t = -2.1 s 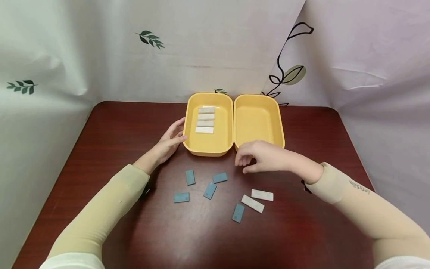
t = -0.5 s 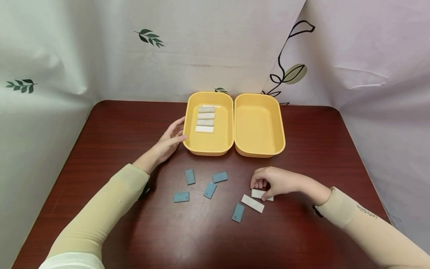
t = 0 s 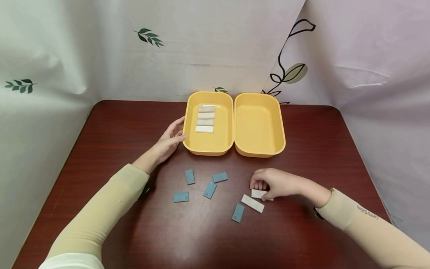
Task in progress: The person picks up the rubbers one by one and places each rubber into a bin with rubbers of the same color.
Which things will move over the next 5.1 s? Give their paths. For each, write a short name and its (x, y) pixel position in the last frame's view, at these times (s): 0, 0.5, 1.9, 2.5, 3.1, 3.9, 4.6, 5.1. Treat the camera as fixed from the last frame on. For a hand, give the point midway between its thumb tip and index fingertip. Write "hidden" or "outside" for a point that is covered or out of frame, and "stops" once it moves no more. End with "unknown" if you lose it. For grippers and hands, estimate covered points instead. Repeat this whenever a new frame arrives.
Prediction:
white rectangular rubber: (261, 194) (260, 193) (259, 192) (257, 188) (251, 172) (237, 145) (218, 134) (211, 132)
right hand: (257, 197) (256, 196) (257, 194) (253, 189) (247, 173) (232, 145) (214, 133) (206, 131)

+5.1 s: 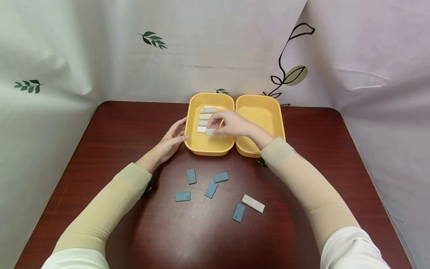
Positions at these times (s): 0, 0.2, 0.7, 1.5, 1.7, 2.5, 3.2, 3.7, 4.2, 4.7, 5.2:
white rectangular rubber: (212, 132) (210, 133) (207, 135) (203, 137) stops
right hand: (208, 131) (206, 131) (202, 133) (198, 135) stops

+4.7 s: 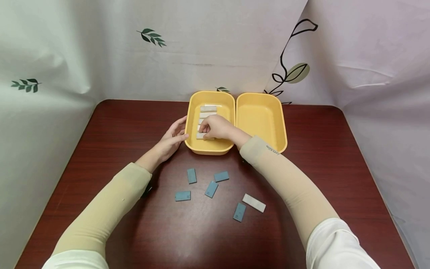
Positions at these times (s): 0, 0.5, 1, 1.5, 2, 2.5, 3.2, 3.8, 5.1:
white rectangular rubber: (254, 203) (254, 203) (254, 203) (254, 203) (254, 203) (254, 203) (253, 202) (253, 199) (248, 182)
right hand: (198, 136) (199, 134) (203, 127) (217, 137) (235, 164) (250, 187) (254, 207) (253, 204) (246, 184)

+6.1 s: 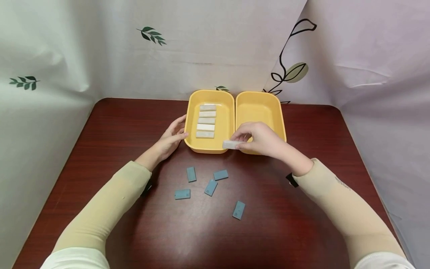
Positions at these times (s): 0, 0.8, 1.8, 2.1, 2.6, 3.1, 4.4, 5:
white rectangular rubber: (233, 145) (212, 135) (204, 141) stops
right hand: (231, 145) (210, 134) (200, 139) (199, 141) (199, 141) (200, 140) (208, 128) (212, 126)

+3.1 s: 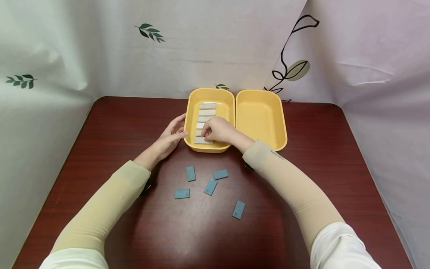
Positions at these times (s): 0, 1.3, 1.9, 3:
right hand: (200, 139) (208, 127) (212, 124) (209, 130)

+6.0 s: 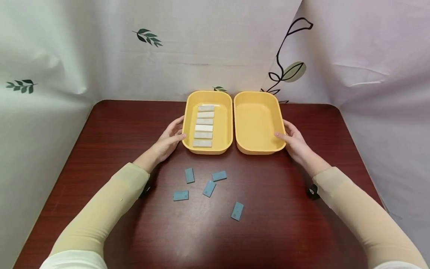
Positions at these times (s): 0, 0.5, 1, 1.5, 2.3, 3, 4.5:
blue rectangular rubber: (181, 196) (181, 196) (181, 196) (181, 196) (181, 196) (182, 194) (187, 190)
left hand: (180, 125) (180, 125) (176, 141) (172, 168) (178, 196) (179, 196) (185, 191)

